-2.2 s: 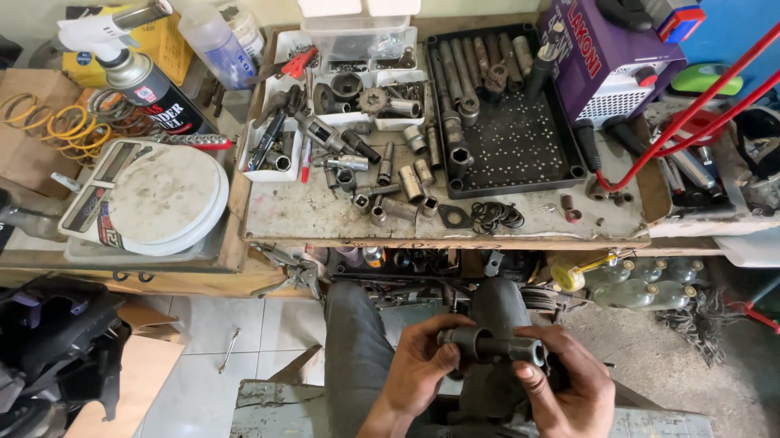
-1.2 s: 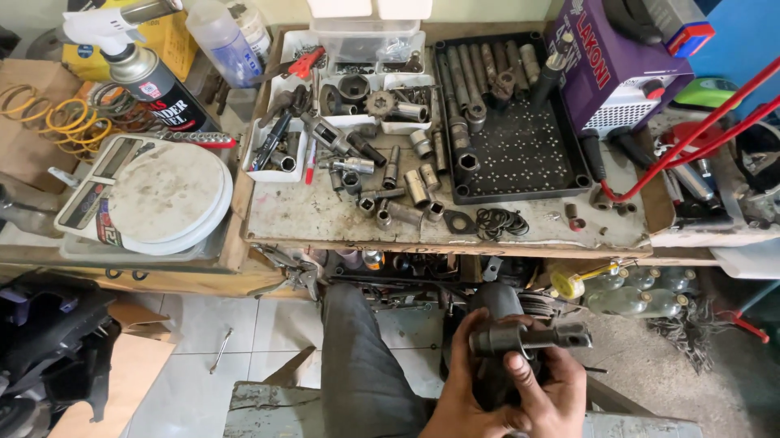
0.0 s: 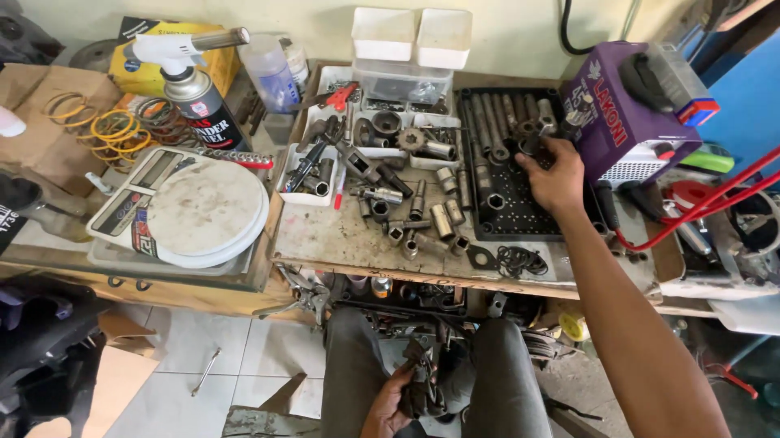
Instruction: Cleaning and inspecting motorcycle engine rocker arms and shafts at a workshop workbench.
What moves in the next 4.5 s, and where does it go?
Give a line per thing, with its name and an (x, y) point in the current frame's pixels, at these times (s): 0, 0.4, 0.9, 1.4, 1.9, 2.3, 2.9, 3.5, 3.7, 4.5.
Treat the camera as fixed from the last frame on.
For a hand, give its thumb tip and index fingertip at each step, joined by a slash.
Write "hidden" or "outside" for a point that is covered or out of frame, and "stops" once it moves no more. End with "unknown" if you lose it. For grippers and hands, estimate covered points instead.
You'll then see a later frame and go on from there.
dark grey rag: (423, 380) (423, 377) (425, 391) (474, 388) (511, 365) (502, 382) (490, 358) (517, 369) (518, 366) (505, 360)
left hand: (416, 371)/(428, 358) (416, 368)/(428, 358) (421, 385)/(432, 377) (464, 382)/(463, 365) (520, 403)/(528, 389) (522, 403)/(518, 405) (482, 380)/(476, 360) (509, 390)/(521, 383) (516, 394)/(511, 386) (504, 397)/(515, 370)
right hand: (523, 159)/(542, 142) (512, 161)/(533, 143) (511, 308)/(519, 297) (499, 389)/(505, 388) (530, 389)/(526, 369) (514, 398)/(506, 378) (505, 395)/(508, 379) (528, 406)/(530, 376) (513, 402)/(530, 405) (509, 398)/(517, 402)

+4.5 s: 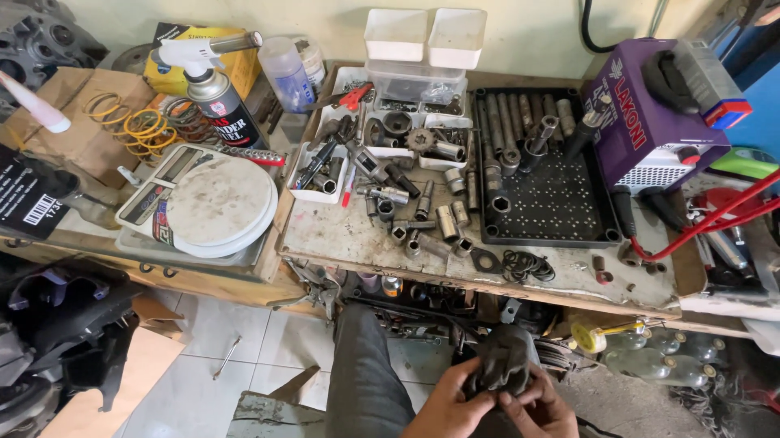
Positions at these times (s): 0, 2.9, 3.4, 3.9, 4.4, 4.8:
dark grey rag: (503, 363) (526, 419) (547, 430) outside (522, 420) (550, 403)
thick steel deep socket: (435, 247) (551, 424) (539, 419) (543, 417) (528, 401) (492, 380)
left hand: (494, 398)/(509, 373) outside/(563, 414) (561, 437)/(549, 416) (534, 435)/(552, 419) (561, 433)/(552, 402) (518, 391)/(509, 375)
right hand: (509, 403)/(516, 408) (592, 404)/(555, 403) (591, 417)/(566, 416) (553, 386)/(528, 393) (535, 407)/(554, 391) (579, 410)/(565, 375)

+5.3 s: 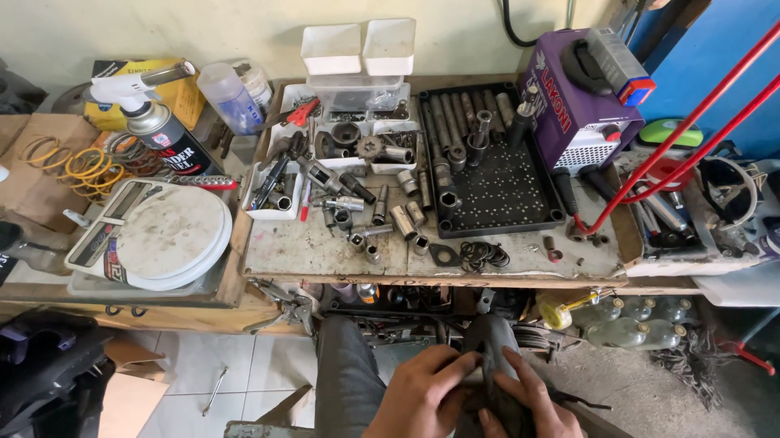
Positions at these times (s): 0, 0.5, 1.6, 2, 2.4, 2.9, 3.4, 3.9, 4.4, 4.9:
dark grey rag: (506, 395) (510, 416) (520, 398) (526, 393) (487, 405) (458, 363) (435, 380) (440, 385) (439, 385) (436, 380)
thick steel deep socket: (473, 371) (474, 394) (482, 365) (483, 364) (492, 363) (477, 325) (473, 204) (463, 209) stops
left hand: (462, 398)/(477, 361) (483, 415)/(476, 381) (460, 372)/(466, 355) (456, 369)/(464, 358) (466, 370)/(468, 346) (448, 372)/(445, 341) (425, 399)/(431, 375) (428, 400)/(434, 379) (428, 397)/(435, 379) (425, 390)/(434, 364)
right hand: (489, 418)/(511, 358) (491, 432)/(517, 355) (501, 399)/(532, 347) (543, 383)/(537, 358) (484, 379)/(486, 350) (466, 342)/(461, 321) (473, 220)/(471, 187) (462, 230)/(460, 193) (469, 222)/(471, 197) (444, 386)/(444, 357)

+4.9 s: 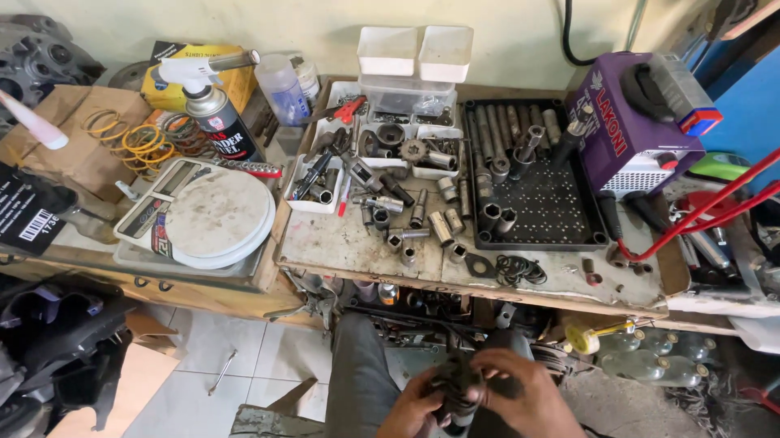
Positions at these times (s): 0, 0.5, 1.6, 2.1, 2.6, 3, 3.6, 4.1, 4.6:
dark grey rag: (457, 389) (518, 384) hidden (514, 410) (515, 412) (563, 404) (513, 377) (541, 374) (508, 391)
slim steel deep socket: (464, 198) (464, 198) (464, 198) (469, 187) (447, 182) (465, 306) (469, 361) (516, 374) (506, 358)
left hand: (443, 398)/(453, 373) (506, 395)/(514, 379) (484, 216)/(486, 210) (461, 214)/(457, 210) (449, 190)/(448, 185) (437, 314)/(439, 313) (492, 367)/(502, 380) (521, 389)/(532, 364) (499, 356)/(512, 342)
right hand: (469, 396)/(470, 368) (557, 404)/(562, 410) unknown

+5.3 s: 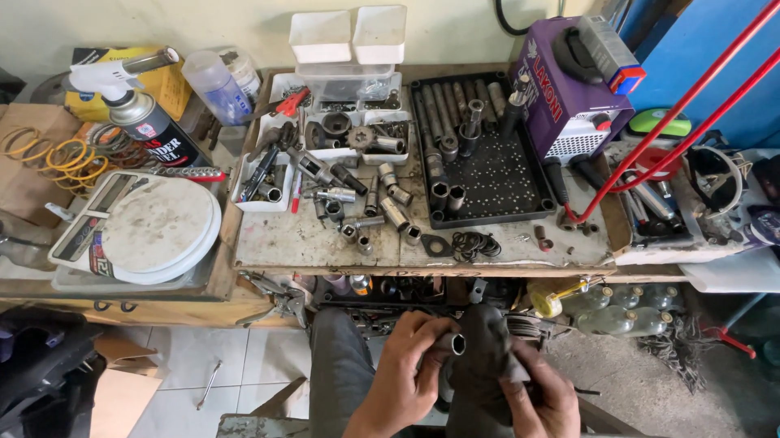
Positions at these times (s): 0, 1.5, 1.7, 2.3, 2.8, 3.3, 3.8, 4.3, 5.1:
dark grey rag: (487, 359) (497, 391) (497, 392) (487, 389) (488, 392) (492, 394) (494, 412) (502, 403) (510, 407)
slim steel deep socket: (448, 344) (466, 355) (465, 356) (464, 363) (475, 365) (475, 364) (475, 377) (467, 367) (472, 375)
left hand: (438, 356)/(457, 330) (445, 375)/(478, 335) (462, 374)/(472, 344) (470, 371)/(473, 351) (476, 367)/(484, 354) (477, 365)/(478, 359) (472, 361)/(474, 373) (458, 351)/(464, 365) (469, 358)/(473, 363)
right hand: (505, 377)/(505, 345) (479, 386)/(483, 361) (491, 381)/(487, 366) (490, 393)/(493, 380) (508, 386)/(502, 370) (475, 400)/(493, 368) (506, 401)/(499, 377) (488, 399)/(489, 375) (505, 390)/(499, 381)

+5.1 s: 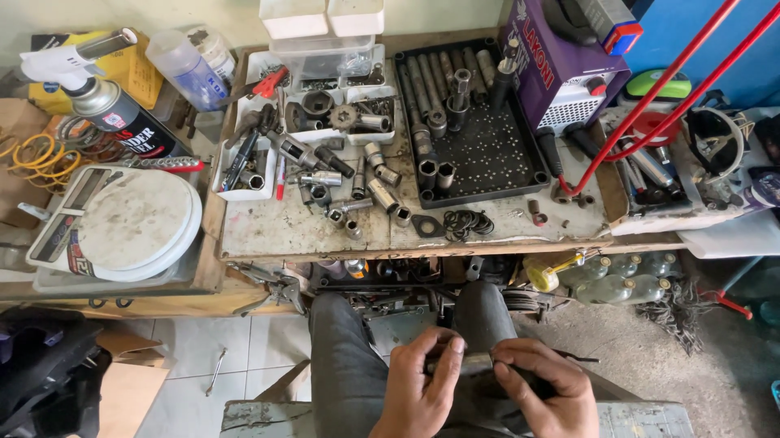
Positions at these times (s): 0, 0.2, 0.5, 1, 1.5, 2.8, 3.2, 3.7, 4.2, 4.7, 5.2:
dark grey rag: (506, 392) (494, 387) (492, 392) (503, 390) (520, 381) (491, 395) (493, 399) (492, 403) (499, 398) (481, 404) (473, 408)
slim steel deep socket: (466, 363) (456, 358) (464, 362) (468, 360) (469, 358) (450, 349) (456, 345) (461, 351) (459, 354) (457, 355) (465, 364)
left hand: (461, 346)/(465, 351) (448, 341)/(452, 347) (456, 346)/(456, 333) (473, 360)/(466, 329) (475, 374)/(473, 341) (454, 341)/(435, 297) (458, 343)/(460, 348) (461, 359)/(466, 337) (462, 359)/(461, 309) (466, 358)/(458, 309) (467, 372)/(474, 334)
right hand: (500, 375)/(494, 365) (473, 393)/(480, 359) (490, 382)/(488, 366) (509, 379)/(514, 364) (510, 378)/(506, 360) (480, 388)/(472, 360) (482, 389)/(479, 359) (488, 391)/(479, 365) (494, 391)/(490, 366) (487, 390)/(483, 367) (490, 394)/(476, 373)

